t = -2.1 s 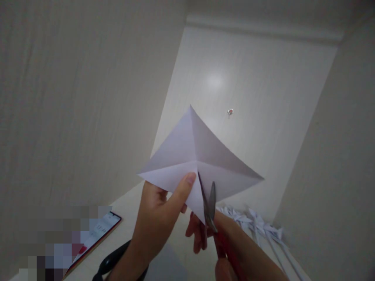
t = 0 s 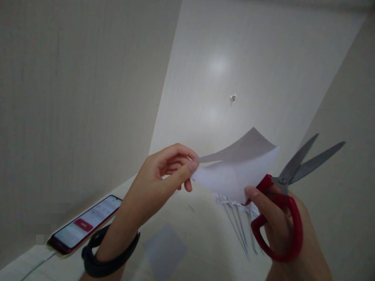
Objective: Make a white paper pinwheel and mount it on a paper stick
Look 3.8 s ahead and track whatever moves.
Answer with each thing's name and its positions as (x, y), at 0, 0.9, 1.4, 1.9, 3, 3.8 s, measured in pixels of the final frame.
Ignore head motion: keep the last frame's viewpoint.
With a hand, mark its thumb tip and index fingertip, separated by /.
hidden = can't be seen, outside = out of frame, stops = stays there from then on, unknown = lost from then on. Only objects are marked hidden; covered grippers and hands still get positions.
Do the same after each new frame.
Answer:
creased white paper square: (239, 162) (215, 149) (179, 134) (214, 153) (205, 160) (213, 141)
red-handled scissors: (281, 183) (270, 183) (244, 202) hidden (225, 203) (226, 205)
left hand: (200, 164)/(199, 166) (223, 181)/(211, 208) (205, 163)/(203, 200) (213, 176)/(203, 198) (204, 185)/(198, 218) (214, 174)/(209, 212)
right hand: (244, 183)/(248, 199) (234, 182)/(237, 196) (229, 211)/(221, 205) unknown

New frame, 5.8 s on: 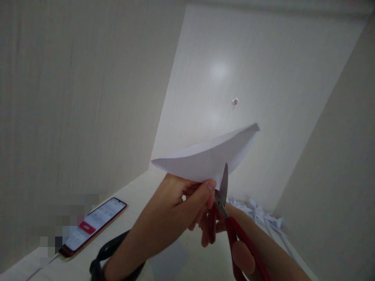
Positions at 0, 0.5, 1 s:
creased white paper square: (210, 157) (215, 156) (217, 151)
left hand: (211, 182)/(203, 216) (216, 179)/(209, 213) (211, 176)/(210, 211)

